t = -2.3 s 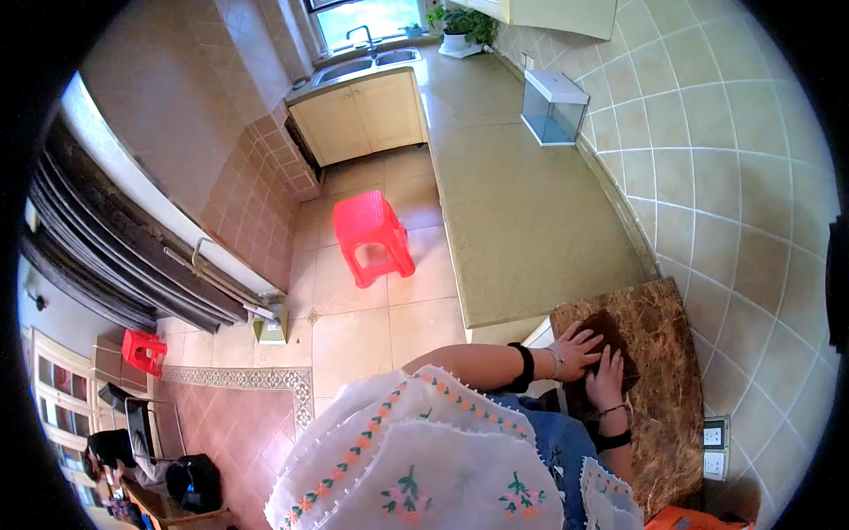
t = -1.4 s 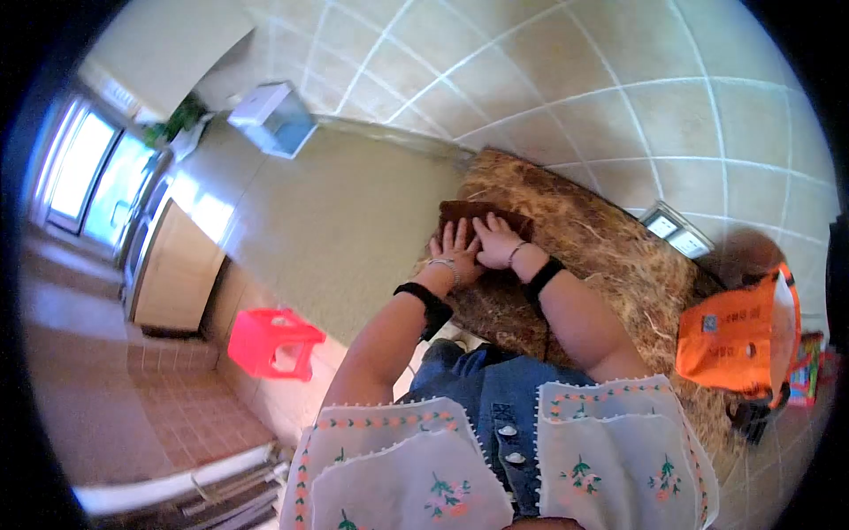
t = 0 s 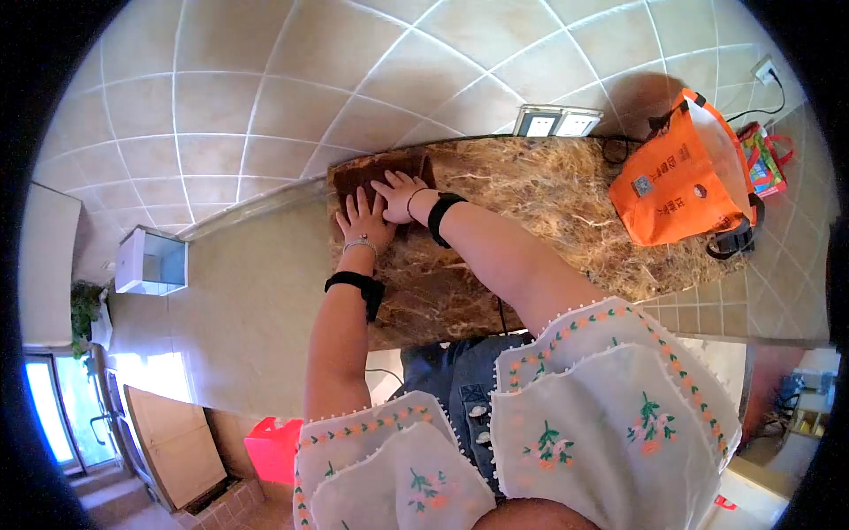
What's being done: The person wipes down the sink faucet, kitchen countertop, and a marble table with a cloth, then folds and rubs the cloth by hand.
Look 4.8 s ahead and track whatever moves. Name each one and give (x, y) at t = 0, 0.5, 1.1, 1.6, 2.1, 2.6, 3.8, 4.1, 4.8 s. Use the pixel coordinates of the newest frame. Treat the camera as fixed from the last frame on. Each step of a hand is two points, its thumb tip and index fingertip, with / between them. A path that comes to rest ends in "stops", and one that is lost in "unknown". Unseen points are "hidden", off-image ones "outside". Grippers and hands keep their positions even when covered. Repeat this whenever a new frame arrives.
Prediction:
dark brown cloth: (382, 183) (483, 229) (595, 244) (572, 176) (548, 153) (511, 194) (364, 247) (363, 180) (418, 178)
right hand: (387, 205)/(374, 178) (504, 261)/(483, 229) (603, 269)/(594, 236) (567, 195)/(563, 165) (550, 173)/(545, 142) (506, 227)/(499, 186) (376, 274)/(355, 241) (370, 205)/(360, 174) (430, 206)/(417, 178)

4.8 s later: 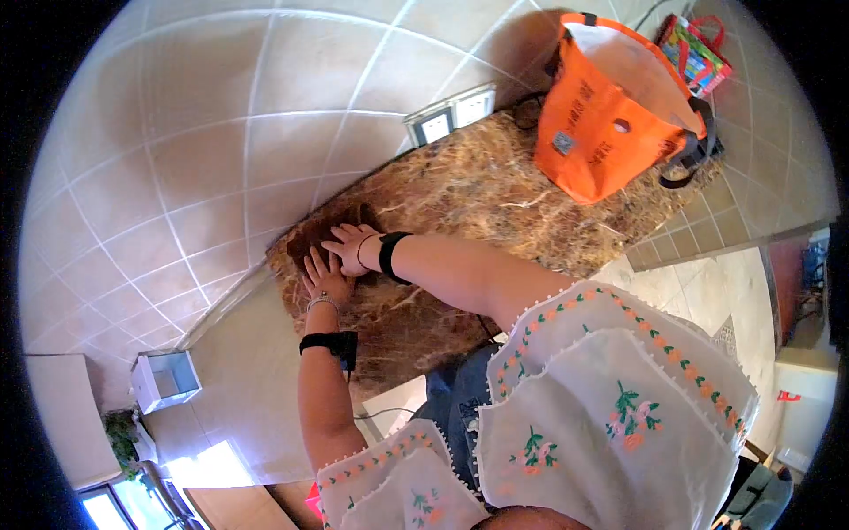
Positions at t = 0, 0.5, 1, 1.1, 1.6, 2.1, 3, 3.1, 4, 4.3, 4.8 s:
dark brown cloth: (328, 236) (469, 219) (590, 224) (599, 218) (603, 214) (517, 269) (552, 226) (543, 234) (351, 354) (363, 354) (511, 278)
left hand: (353, 269)/(330, 245) (495, 262)/(473, 231) (596, 272)/(584, 232) (604, 265)/(593, 225) (603, 256)/(595, 221) (525, 308)/(508, 279) (569, 269)/(557, 237) (557, 274)/(547, 243) (365, 393)/(344, 373) (387, 385)/(360, 368) (533, 302)/(516, 277)
right hand: (344, 260)/(326, 238) (493, 253)/(470, 222) (605, 254)/(591, 226) (611, 242)/(599, 219) (603, 242)/(597, 210) (531, 304)/(505, 268) (567, 266)/(553, 227) (556, 273)/(543, 232) (365, 402)/(338, 371) (384, 390)/(357, 366) (542, 292)/(520, 274)

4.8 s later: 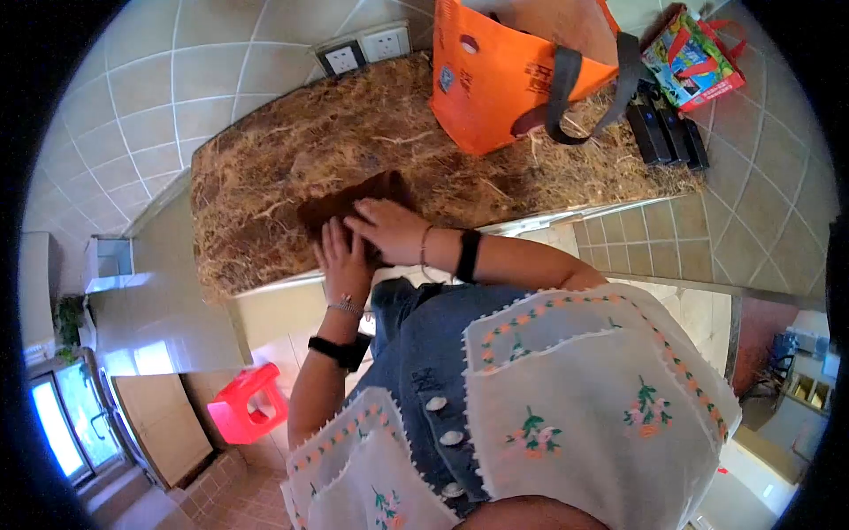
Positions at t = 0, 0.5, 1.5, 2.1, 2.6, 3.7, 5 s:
dark brown cloth: (356, 209) (536, 166) (382, 220) (258, 267) (231, 269) (194, 319) (190, 325)
left hand: (382, 244)/(363, 211) (536, 205)/(543, 183) (381, 253)/(389, 232) (273, 290)/(264, 268) unknown
right hand: (385, 233)/(360, 207) (550, 206)/(547, 172) (403, 244)/(380, 219) (286, 275)/(254, 264) (245, 269)/(223, 266) (211, 331)/(195, 323) (195, 342)/(188, 333)

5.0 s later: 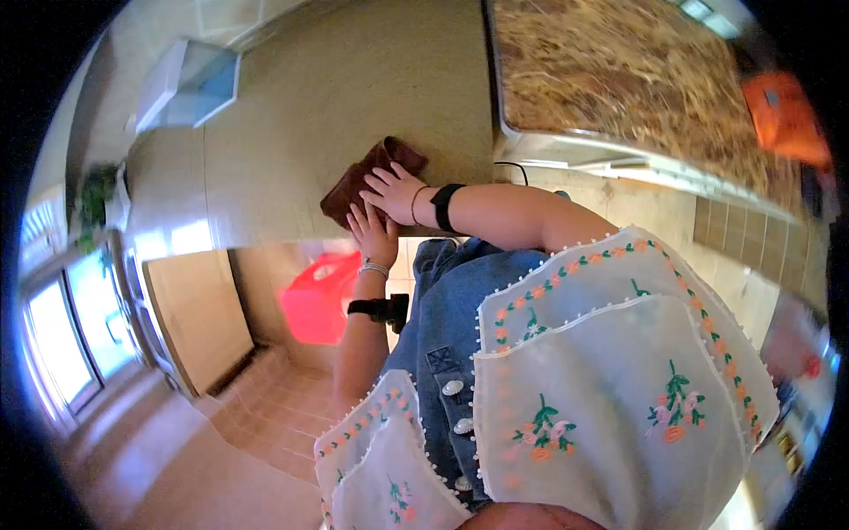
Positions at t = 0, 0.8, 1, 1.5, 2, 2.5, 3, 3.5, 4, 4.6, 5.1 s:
dark brown cloth: (373, 180) (473, 181) (480, 167) (464, 138) (469, 190) (472, 195) (473, 134) (512, 139) (450, 167) (433, 229) (381, 235)
left hand: (395, 217)/(366, 197) (458, 213)/(478, 185) (471, 195)/(495, 167) (475, 174)/(485, 133) (468, 235)/(480, 200) (470, 225)/(480, 199) (480, 157)/(479, 122) (517, 151)/(496, 122) (457, 217)/(443, 183) (434, 248)/(399, 253) (351, 253)/(357, 242)
right hand: (385, 207)/(367, 191) (497, 199)/(494, 161) (492, 184)/(475, 168) (475, 144)/(473, 134) (489, 229)/(487, 225) (475, 207)/(471, 212) (482, 120)/(474, 130) (521, 122)/(512, 125) (470, 182)/(448, 143) (464, 255)/(432, 247) (401, 252)/(367, 249)

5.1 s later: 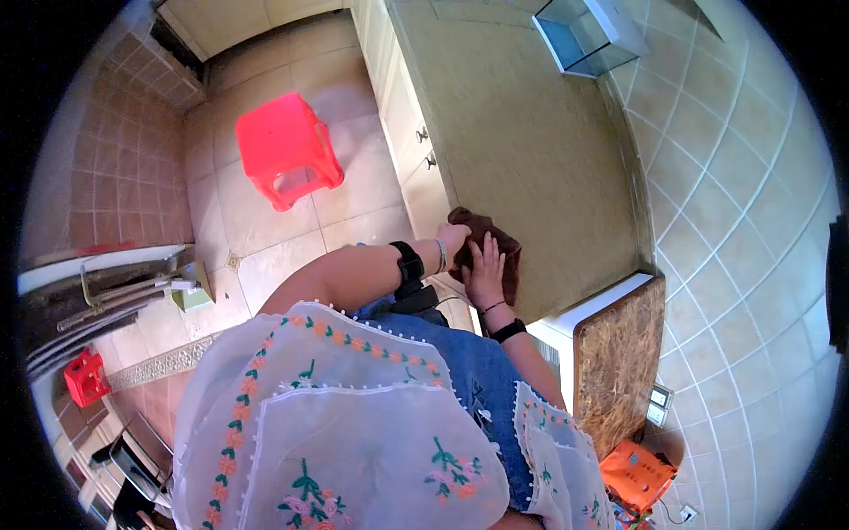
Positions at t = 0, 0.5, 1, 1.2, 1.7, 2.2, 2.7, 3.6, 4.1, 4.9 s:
dark brown cloth: (486, 249) (478, 185) (449, 101) (436, 72) (411, 26) (431, 90) (447, 178) (481, 308) (475, 289) (431, 337)
left hand: (473, 225)/(470, 224) (462, 155)/(466, 160) (433, 74)/(436, 79) (411, 52)/(408, 56) (392, 9)/(390, 12) (416, 79)/(405, 78) (440, 171)/(424, 157) (469, 300)/(468, 304) (465, 271)/(464, 265) (434, 330)/(430, 318)
right hand: (465, 264)/(472, 237) (459, 200)/(466, 171) (431, 123)/(435, 93) (413, 87)/(415, 62) (390, 39)/(391, 20) (411, 97)/(414, 78) (429, 187)/(433, 165) (472, 324)/(467, 311) (462, 290)/(460, 273) (427, 358)/(435, 341)

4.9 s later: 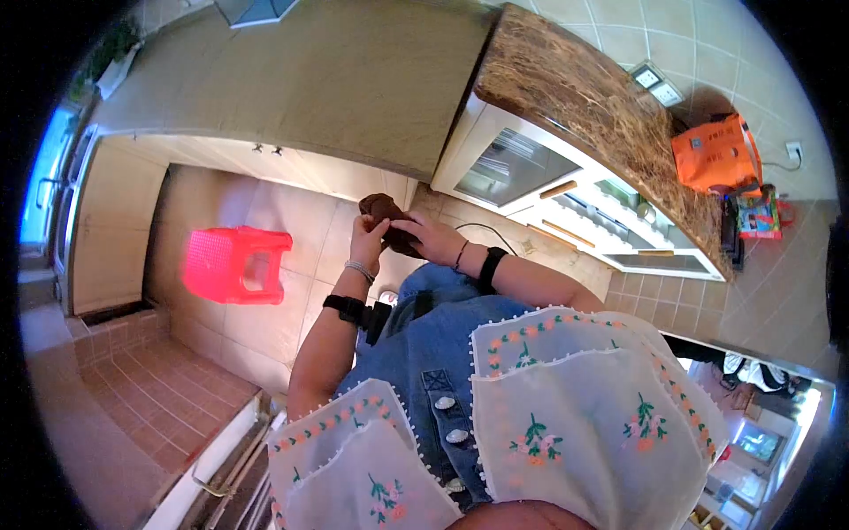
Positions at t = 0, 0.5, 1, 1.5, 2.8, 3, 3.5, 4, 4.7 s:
dark brown cloth: (391, 223) (526, 145) (597, 123) (595, 121) (489, 69) (486, 66) (497, 55) (511, 81) (604, 150)
left hand: (386, 215)/(376, 213) (533, 144)/(515, 136) (591, 143)/(591, 121) (589, 140)/(591, 125) (472, 89)/(466, 68) (478, 60)/(476, 57) (489, 35)/(474, 31) (483, 67)/(467, 58) (603, 164)/(584, 156)
right hand: (410, 239)/(394, 219) (558, 165)/(549, 147) (593, 149)/(598, 122) (595, 152)/(597, 123) (484, 96)/(475, 58) (484, 87)/(480, 49) (487, 61)/(492, 34) (499, 93)/(493, 63) (627, 172)/(622, 158)

